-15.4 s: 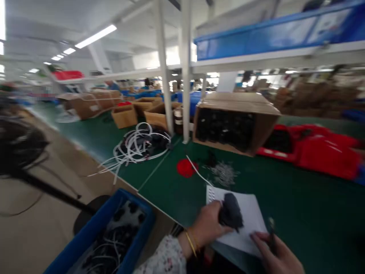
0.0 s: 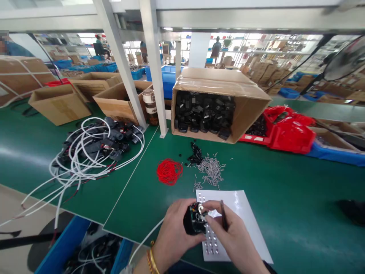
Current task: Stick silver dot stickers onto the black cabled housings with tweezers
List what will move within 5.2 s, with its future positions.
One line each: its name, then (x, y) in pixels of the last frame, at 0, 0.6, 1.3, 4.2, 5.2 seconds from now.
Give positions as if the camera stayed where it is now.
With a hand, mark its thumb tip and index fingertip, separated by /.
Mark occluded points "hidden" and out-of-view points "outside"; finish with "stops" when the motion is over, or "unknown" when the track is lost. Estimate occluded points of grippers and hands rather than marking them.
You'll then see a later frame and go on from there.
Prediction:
black housing with white cable: (195, 218) (197, 224) (199, 226) (207, 218) (206, 215)
black tweezers: (224, 215) (213, 222) (211, 219) (303, 209) (257, 254)
thin red rubber ring: hidden hidden hidden (268, 194) (224, 252)
left hand: (205, 238)/(198, 203) (206, 245)/(201, 208) (209, 249)/(201, 210) (217, 234)/(202, 199) (218, 240)/(208, 203)
right hand: (208, 217)/(204, 213) (207, 223)/(202, 229) (206, 223)/(201, 223) (293, 207)/(287, 209) (236, 243)/(239, 250)

